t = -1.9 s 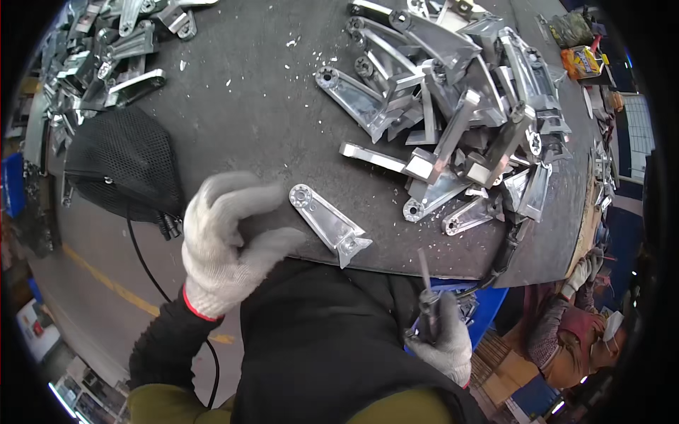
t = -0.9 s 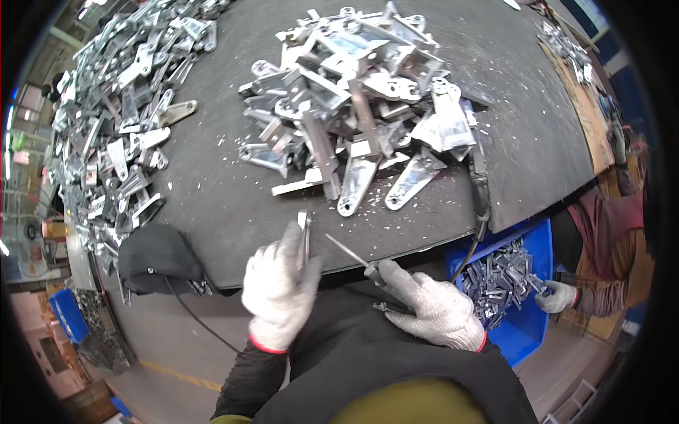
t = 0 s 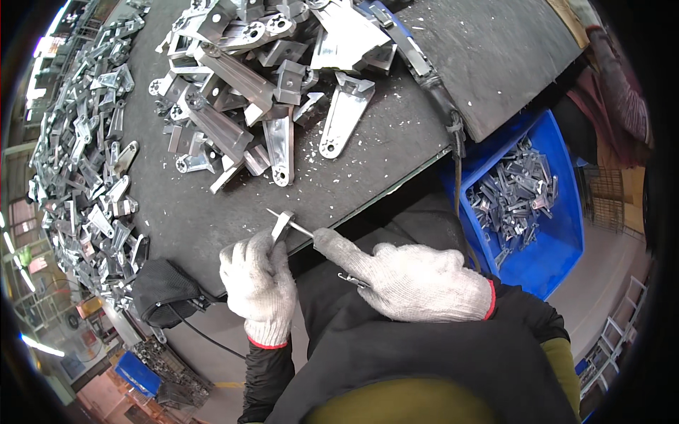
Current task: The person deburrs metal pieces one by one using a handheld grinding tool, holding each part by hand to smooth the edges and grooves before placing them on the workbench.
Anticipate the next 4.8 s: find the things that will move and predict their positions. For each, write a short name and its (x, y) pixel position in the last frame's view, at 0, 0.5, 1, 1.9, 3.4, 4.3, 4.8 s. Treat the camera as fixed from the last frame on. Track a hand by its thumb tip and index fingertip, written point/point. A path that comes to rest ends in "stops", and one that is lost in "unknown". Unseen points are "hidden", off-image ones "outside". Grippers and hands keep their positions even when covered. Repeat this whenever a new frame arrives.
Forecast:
handheld pneumatic grinding tool: (327, 243) (329, 243) (396, 171) (419, 116) (376, 235) (368, 242) (380, 255)
tapered metal bracket: (279, 230) (275, 229) (260, 231) hidden hidden hidden hidden
tapered metal bracket: (126, 158) (126, 158) (126, 158) (127, 157) (267, 242) (300, 246) hidden
left hand: (280, 247)/(270, 237) (274, 245)/(265, 235) (257, 223)/(266, 220) (131, 156)/(127, 138) (295, 268)/(262, 215) (301, 267)/(294, 217) (303, 265)/(300, 222)
right hand: (368, 290)/(332, 235) (367, 275)/(325, 242) (414, 247)/(396, 162) (412, 173)/(419, 103) (399, 276)/(372, 232) (399, 265)/(363, 250) (393, 300)/(367, 236)

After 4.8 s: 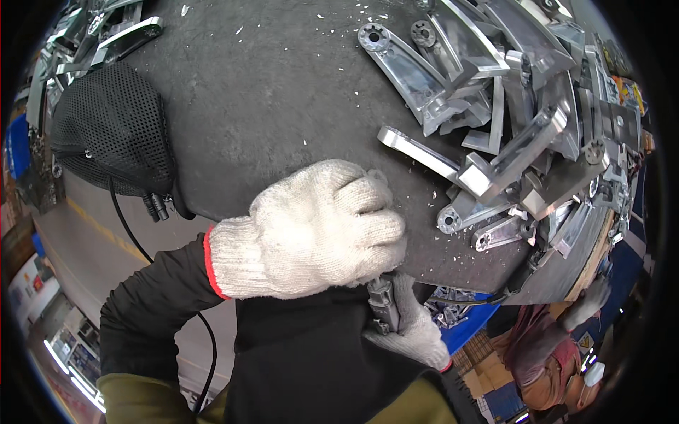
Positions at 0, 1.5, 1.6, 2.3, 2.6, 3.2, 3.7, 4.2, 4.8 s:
handheld pneumatic grinding tool: (381, 295) (376, 288) (375, 288) (459, 298) (433, 286) (421, 249) (430, 241) (434, 248) (379, 283)
tapered metal bracket: hidden (372, 259) (371, 258) (261, 191) (289, 233) hidden hidden hidden hidden
tapered metal bracket: (127, 39) (127, 39) (127, 39) (127, 39) (127, 39) (127, 39) outside (367, 206) (355, 232)
left hand: (347, 274)/(392, 244) (344, 275)/(390, 248) (343, 275)/(392, 249) (216, 144)/(301, 112) (288, 231)/(353, 157) unknown
right hand: (361, 335)/(383, 269) (373, 319)/(371, 284) (374, 319)/(373, 283) (419, 334)/(462, 299) (403, 329)/(436, 290) (398, 305)/(412, 257) (404, 294)/(432, 237) (403, 294)/(433, 246) (370, 324)/(379, 280)

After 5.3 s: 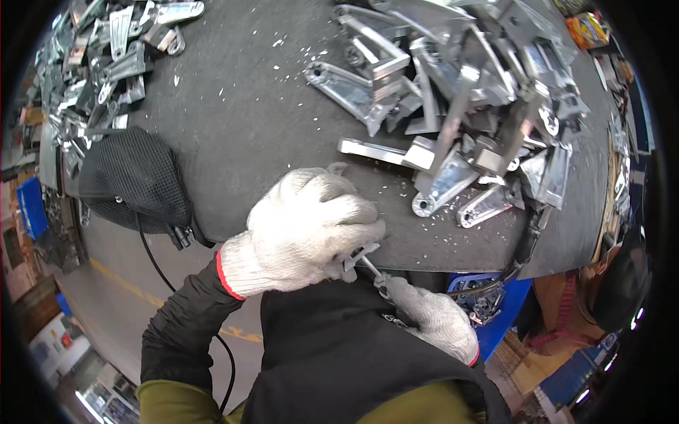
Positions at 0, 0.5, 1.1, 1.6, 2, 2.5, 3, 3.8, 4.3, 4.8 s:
handheld pneumatic grinding tool: (385, 285) (391, 292) (424, 298) (417, 284) (393, 280) (381, 280) (377, 271) (503, 245) (475, 216) (446, 243)
tapered metal bracket: (356, 254) (363, 261) (336, 226) (359, 226) (325, 211) (328, 226) (335, 228) (345, 87) (383, 31) hidden
left hand: (336, 278)/(379, 231) (339, 267)/(382, 232) (310, 265)/(275, 186) (358, 270)/(379, 265) (305, 233)/(308, 206) (300, 241)/(311, 220) (306, 237)/(314, 223) (323, 93)/(310, 64) (376, 51)/(350, 29) outside
right hand: (383, 327)/(377, 280) (379, 320)/(384, 286) (410, 334)/(415, 301) (405, 325)/(422, 281) (391, 329)/(398, 280) (380, 332)/(396, 257) (391, 320)/(385, 269) (457, 295)/(512, 243) (440, 259)/(494, 215) (426, 285)/(441, 225)

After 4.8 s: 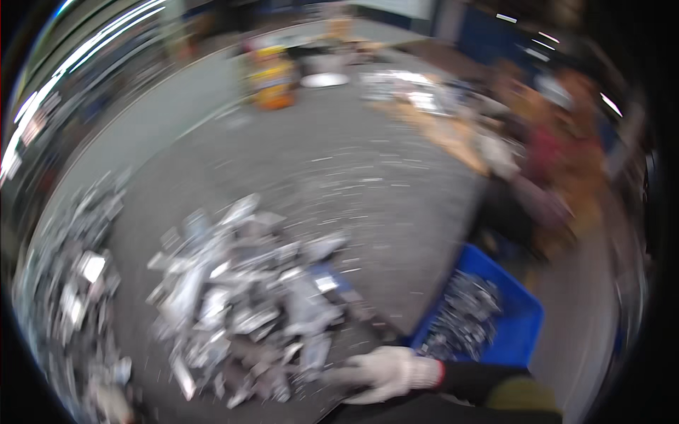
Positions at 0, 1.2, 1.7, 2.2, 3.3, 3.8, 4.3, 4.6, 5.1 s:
handheld pneumatic grinding tool: (337, 376) (345, 412) outside outside (351, 399) (342, 413) (350, 409) (345, 416) (369, 413)
tapered metal bracket: hidden (241, 419) outside outside (269, 412) (285, 416) (302, 417) (314, 412) hidden
left hand: (113, 322)/(106, 326) (240, 419)/(215, 412) outside outside outside/(261, 393) outside/(282, 399) outside/(291, 402) outside/(293, 404) outside/(297, 408)
right hand: (352, 405)/(322, 373) outside/(337, 413) outside/(302, 413) outside/(306, 408) (377, 420)/(355, 398) outside/(342, 413) outside/(348, 415) outside outside/(363, 418)

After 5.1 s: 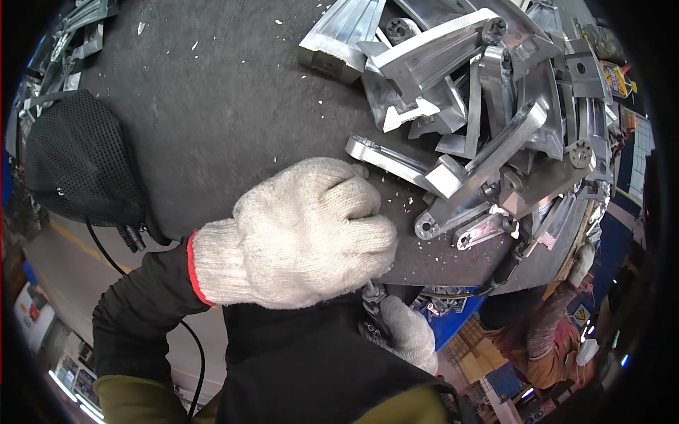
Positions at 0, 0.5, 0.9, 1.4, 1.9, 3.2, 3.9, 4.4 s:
handheld pneumatic grinding tool: (373, 301) (371, 298) (373, 293) (367, 285) (470, 302) (362, 294) (363, 283) (443, 231)
tapered metal bracket: hidden hidden hidden (352, 260) (322, 261) (329, 257) (339, 255) outside
left hand: (337, 271)/(371, 246) (335, 273)/(371, 245) (341, 275)/(375, 249) (326, 262)/(378, 246) (307, 312)/(355, 202) (313, 280)/(364, 238) (320, 275)/(369, 242) outside
right hand: (357, 328)/(361, 298) (349, 318)/(366, 282) (361, 333)/(364, 295) (368, 329)/(350, 287) (427, 333)/(486, 285) (365, 329)/(380, 265) (360, 330)/(361, 288) (404, 282)/(453, 224)

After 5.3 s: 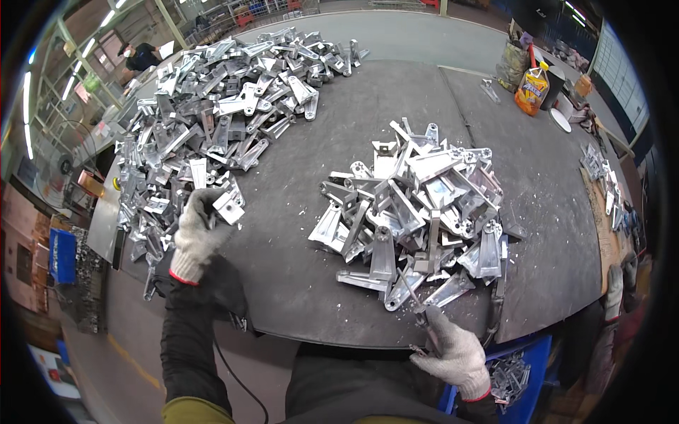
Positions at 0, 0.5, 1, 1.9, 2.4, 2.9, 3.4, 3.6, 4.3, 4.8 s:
handheld pneumatic grinding tool: (424, 317) (416, 311) (416, 313) (422, 320) (424, 323) (400, 366) (398, 370) stops
tapered metal bracket: (226, 205) (303, 297) (289, 276) hidden hidden hidden hidden hidden hidden hidden
tapered metal bracket: hidden hidden hidden (221, 172) (246, 214) (353, 331) (353, 331) (341, 319) (354, 344) (360, 347)
left hand: (234, 221)/(220, 196) (320, 299)/(293, 272) (256, 276)/(285, 226) (234, 186)/(234, 163) (255, 231)/(244, 201) (352, 360)/(367, 306) (347, 362)/(355, 309) (348, 355)/(377, 318) (349, 356)/(376, 325) (353, 355)/(378, 328)
right hand: (415, 355)/(427, 309) (410, 351)/(417, 307) (412, 352)/(420, 307) (416, 360)/(427, 314) (413, 360)/(421, 320) (399, 399)/(398, 362) (396, 402)/(395, 366) (397, 403)/(398, 367) (397, 402)/(392, 366) (398, 396)/(387, 378)

